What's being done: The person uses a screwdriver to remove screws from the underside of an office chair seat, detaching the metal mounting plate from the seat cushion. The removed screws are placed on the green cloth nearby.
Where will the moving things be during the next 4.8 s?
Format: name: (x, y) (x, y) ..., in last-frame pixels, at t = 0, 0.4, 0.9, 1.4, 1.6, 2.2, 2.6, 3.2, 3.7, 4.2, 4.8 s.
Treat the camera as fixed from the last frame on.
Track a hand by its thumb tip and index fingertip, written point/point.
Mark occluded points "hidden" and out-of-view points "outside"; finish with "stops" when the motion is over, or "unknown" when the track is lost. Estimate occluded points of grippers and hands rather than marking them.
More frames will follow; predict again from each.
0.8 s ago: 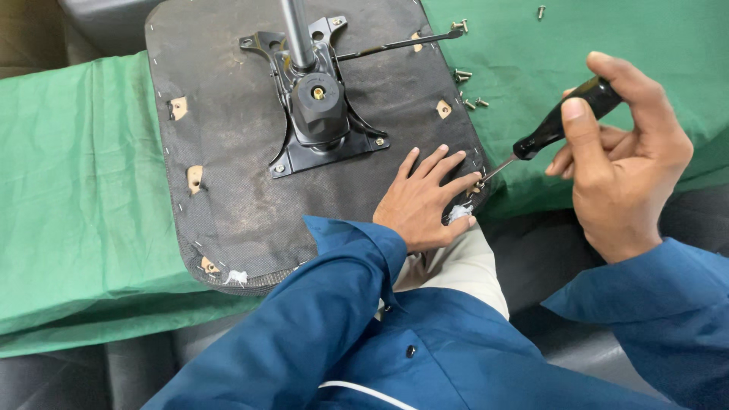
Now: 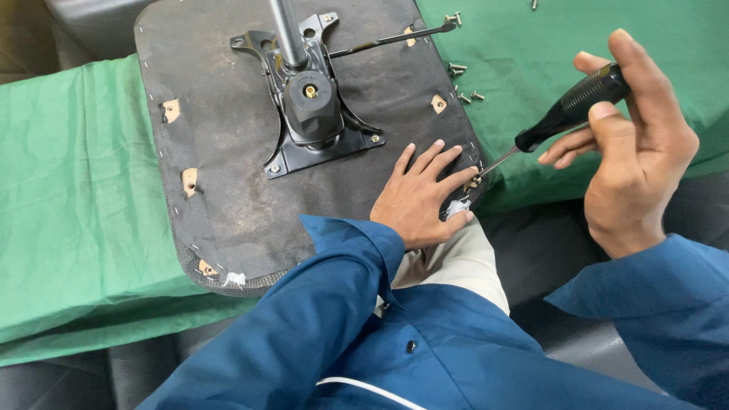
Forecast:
black-handled screwdriver: (558, 118) (565, 123) (555, 124) (559, 125) (565, 136) (564, 127) (563, 137) (564, 128) (563, 130) stops
right hand: (603, 114)/(617, 49) (605, 114)/(624, 54) (600, 111)/(610, 61) (598, 111)/(615, 69) (586, 111)/(603, 84) (605, 110)/(622, 65) (588, 110)/(603, 86) (596, 104)/(606, 64) (596, 104)/(603, 72) (594, 115)/(607, 79) (608, 115)/(619, 67)

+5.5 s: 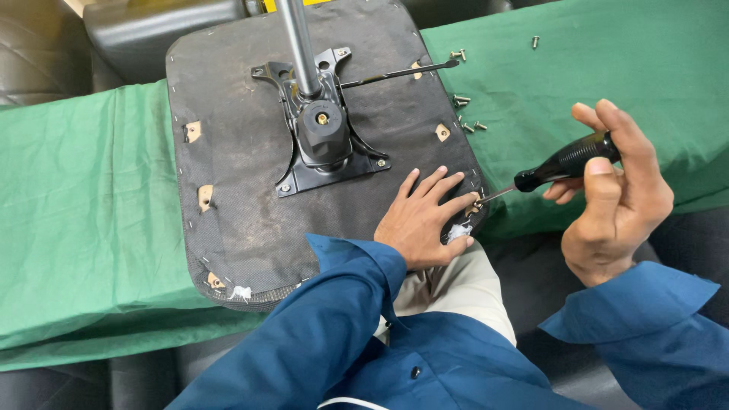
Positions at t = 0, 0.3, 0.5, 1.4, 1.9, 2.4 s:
right hand: (599, 161)/(604, 105) (576, 144)/(587, 121) (610, 162)/(612, 105) (575, 139)/(588, 119) (570, 151)/(591, 119) (584, 152)/(586, 100)

